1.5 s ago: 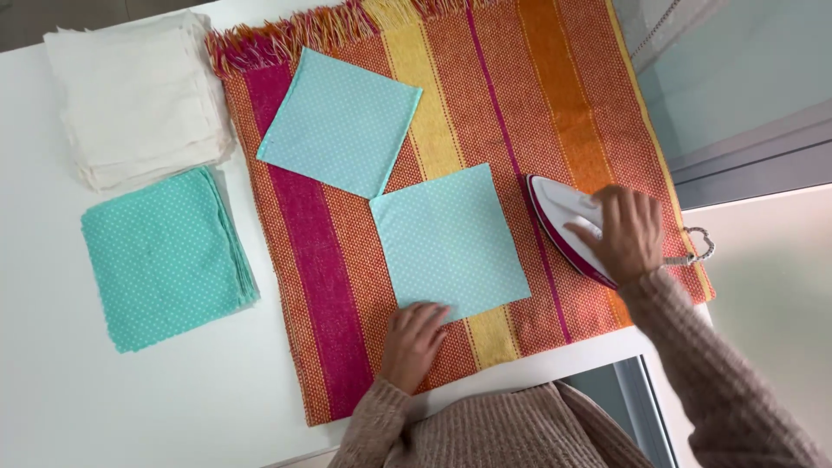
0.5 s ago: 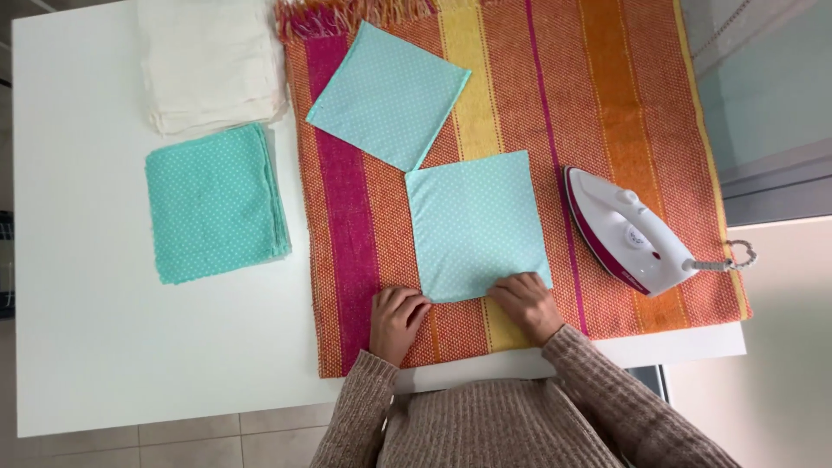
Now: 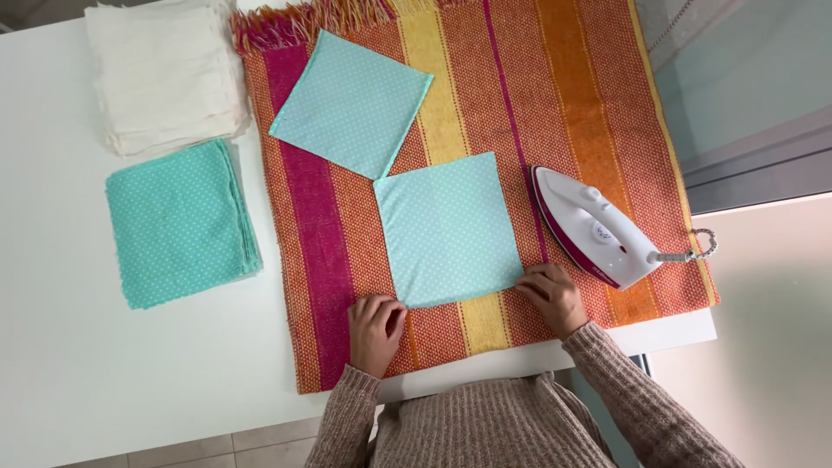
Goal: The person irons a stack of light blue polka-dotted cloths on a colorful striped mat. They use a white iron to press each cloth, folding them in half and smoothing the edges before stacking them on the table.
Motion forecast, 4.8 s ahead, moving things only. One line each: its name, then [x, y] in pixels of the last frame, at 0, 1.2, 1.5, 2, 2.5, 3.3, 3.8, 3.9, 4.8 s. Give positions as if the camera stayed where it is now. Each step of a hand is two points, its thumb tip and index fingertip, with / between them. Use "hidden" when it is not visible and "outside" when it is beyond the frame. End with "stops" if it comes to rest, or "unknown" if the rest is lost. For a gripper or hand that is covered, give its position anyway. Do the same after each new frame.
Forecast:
white and magenta iron: [595, 230] [595, 230] [590, 223] [610, 278] [601, 284] [575, 286] [567, 287] [561, 288] [514, 291]
left hand: [405, 308]/[403, 307] [505, 278]/[512, 276] [501, 272]/[514, 275] [500, 278]/[515, 274] [501, 279]/[508, 270] [485, 284]/[483, 273] [467, 287]/[466, 274] [461, 287]/[460, 273] [416, 300]/[411, 284]
right hand: [518, 287]/[520, 281] [520, 278]/[526, 269] [581, 218]/[603, 182] [599, 292]/[609, 272] [585, 299]/[598, 282] [560, 306]/[576, 286] [551, 306]/[569, 289] [546, 309]/[563, 289] [497, 314]/[516, 291]

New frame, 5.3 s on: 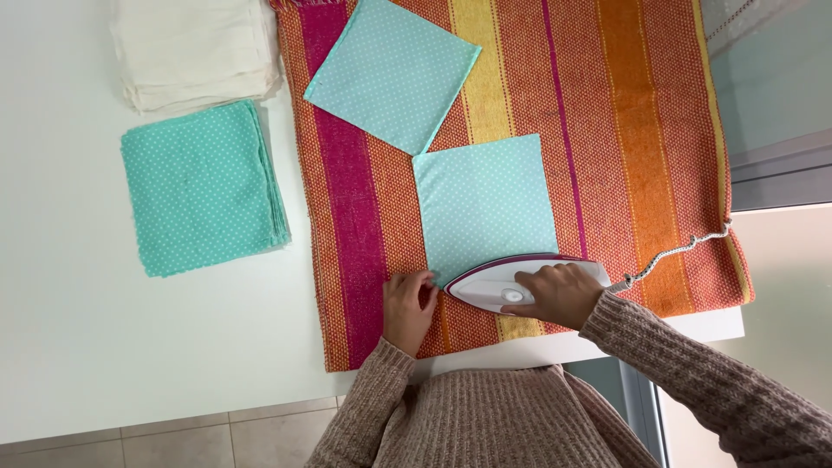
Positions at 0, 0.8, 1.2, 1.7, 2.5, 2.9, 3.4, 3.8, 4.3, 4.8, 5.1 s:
white and magenta iron: [525, 286] [494, 285] [493, 283] [492, 285] [493, 286] [490, 285] stops
left hand: [434, 285]/[434, 274] [384, 289]/[366, 261] [385, 289]/[364, 258] stops
right hand: [508, 309]/[526, 289] [471, 303]/[491, 282] [471, 301]/[490, 275] [472, 301]/[492, 274] [471, 302]/[491, 275] [470, 301]/[488, 274] [470, 299]/[489, 273] [469, 299]/[487, 271] [468, 299]/[487, 271] [470, 298]/[488, 269] [468, 292]/[489, 265]

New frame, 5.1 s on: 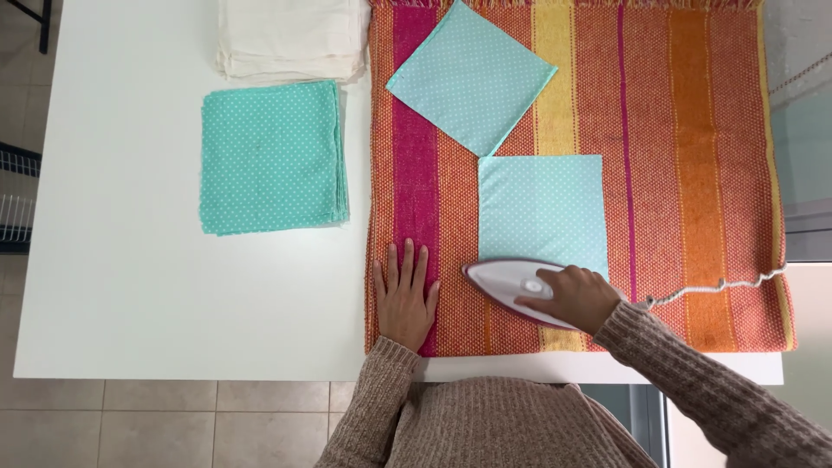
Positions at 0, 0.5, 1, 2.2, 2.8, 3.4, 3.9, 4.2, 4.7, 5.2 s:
white and magenta iron: [543, 292] [576, 305] [658, 317] [542, 298] [537, 296] [534, 296] stops
left hand: [439, 279]/[426, 246] [502, 327]/[499, 290] [509, 328]/[505, 294] [431, 300]/[415, 266] [428, 297]/[428, 268] stops
right hand: [522, 302]/[541, 280] [555, 314]/[573, 293] [638, 321]/[653, 308] [520, 313]/[536, 289] [517, 307]/[532, 285] [515, 309]/[530, 284] [513, 303]/[529, 280] [511, 298]/[528, 273] [509, 301]/[523, 275] [506, 297]/[525, 280]

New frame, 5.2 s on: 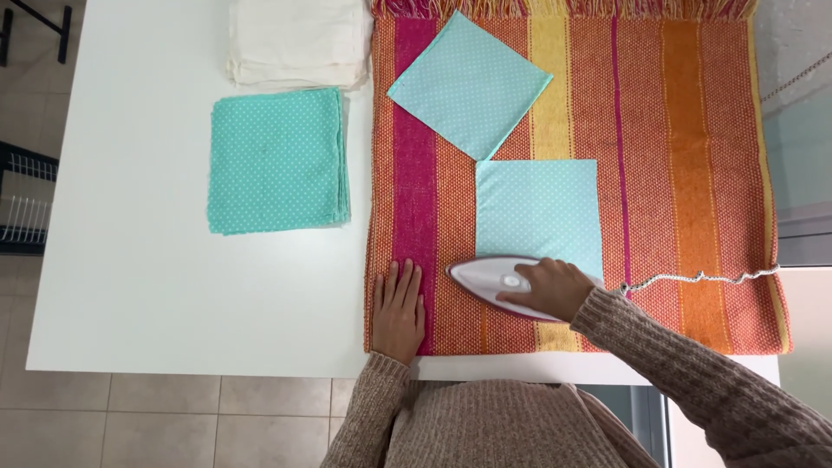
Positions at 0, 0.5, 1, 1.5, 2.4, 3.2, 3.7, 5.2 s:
white and magenta iron: [525, 287] [608, 299] [693, 257] [697, 254] [697, 254] [697, 254] [697, 254] [680, 311]
light blue polka-dot cloth: [538, 225] [538, 225] [532, 232] [533, 251] [514, 274] [509, 266] stops
left hand: [422, 293]/[421, 266] [482, 251]/[464, 221] [498, 196]/[473, 168] [498, 229]/[497, 222] [526, 202]/[524, 195] [600, 248]/[605, 249] [609, 244]/[611, 249] [609, 237]/[620, 242]
right hand: [500, 293]/[520, 278] [587, 299]/[607, 289] [672, 235]/[706, 229] [570, 223]/[563, 209] [602, 266]/[608, 258] [624, 262]/[629, 253] [622, 265]/[621, 260] [675, 320]/[693, 318]

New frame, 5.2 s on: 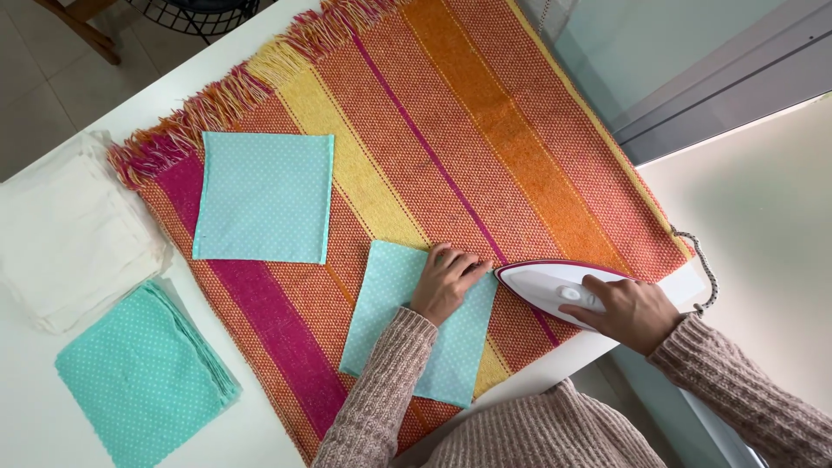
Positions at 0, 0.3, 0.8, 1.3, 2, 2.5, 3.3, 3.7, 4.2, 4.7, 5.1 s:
white and magenta iron: [576, 294] [565, 290] [553, 287] [537, 281] [508, 274] [492, 267] [486, 267] [466, 267] [439, 265] [422, 260] [421, 263]
light blue polka-dot cloth: [420, 322] [421, 324] [420, 327] [419, 329] [419, 332] [418, 329] [418, 331] [419, 334] stops
left hand: [474, 266]/[488, 262] [463, 263]/[474, 262] [455, 265]/[462, 263] [434, 263]/[440, 261] [411, 259]/[416, 259] [382, 250]/[386, 249] [363, 252]/[368, 251] [362, 255]/[367, 250] [343, 284]/[351, 252] [295, 348]/[292, 325] [291, 356]/[295, 341]
right hand: [572, 311]/[590, 294] [562, 307]/[582, 289] [550, 304]/[568, 286] [528, 296]/[547, 278] [496, 286]/[516, 266] [480, 278]/[501, 258] [473, 278]/[495, 258] [449, 278]/[472, 255] [420, 274]/[445, 254] [397, 267]/[424, 244] [395, 271]/[419, 252]

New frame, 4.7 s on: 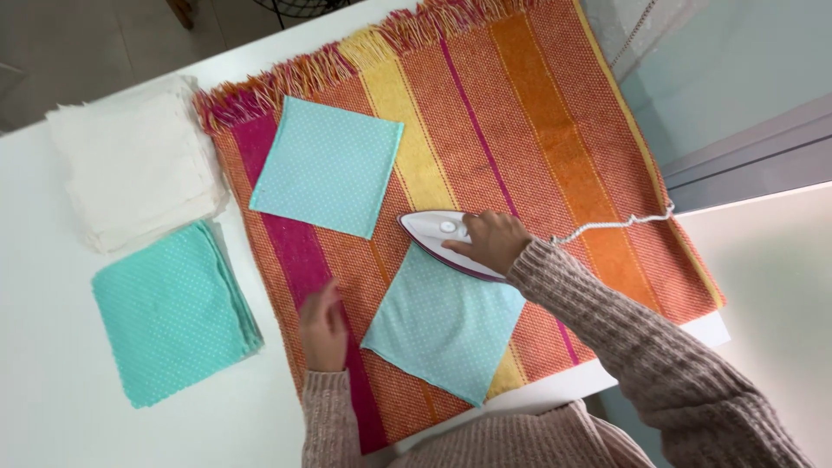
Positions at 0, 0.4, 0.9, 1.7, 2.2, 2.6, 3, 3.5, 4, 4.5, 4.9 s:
white and magenta iron: [467, 243] [467, 245] [465, 248] [468, 248] [467, 249] [470, 248] [468, 249] [467, 247] [486, 259] [551, 294] [553, 292]
left hand: [335, 302]/[338, 278] [329, 310]/[336, 295] [328, 312]/[334, 297] [327, 310]/[334, 296] [330, 312]/[335, 297] [330, 312]/[336, 298] [329, 313]/[335, 298] [328, 312]/[334, 297] [409, 270]/[397, 236] [436, 267]/[427, 233] [439, 267]/[424, 234]
right hand: [445, 244]/[471, 228] [444, 245]/[467, 235] [444, 244]/[470, 235] [445, 244]/[470, 234] [469, 249]/[469, 215] [495, 253]/[483, 225] [490, 254]/[484, 228] [440, 235]/[465, 225] [459, 251]/[486, 238] [532, 294]/[554, 286] [537, 290]/[558, 281]

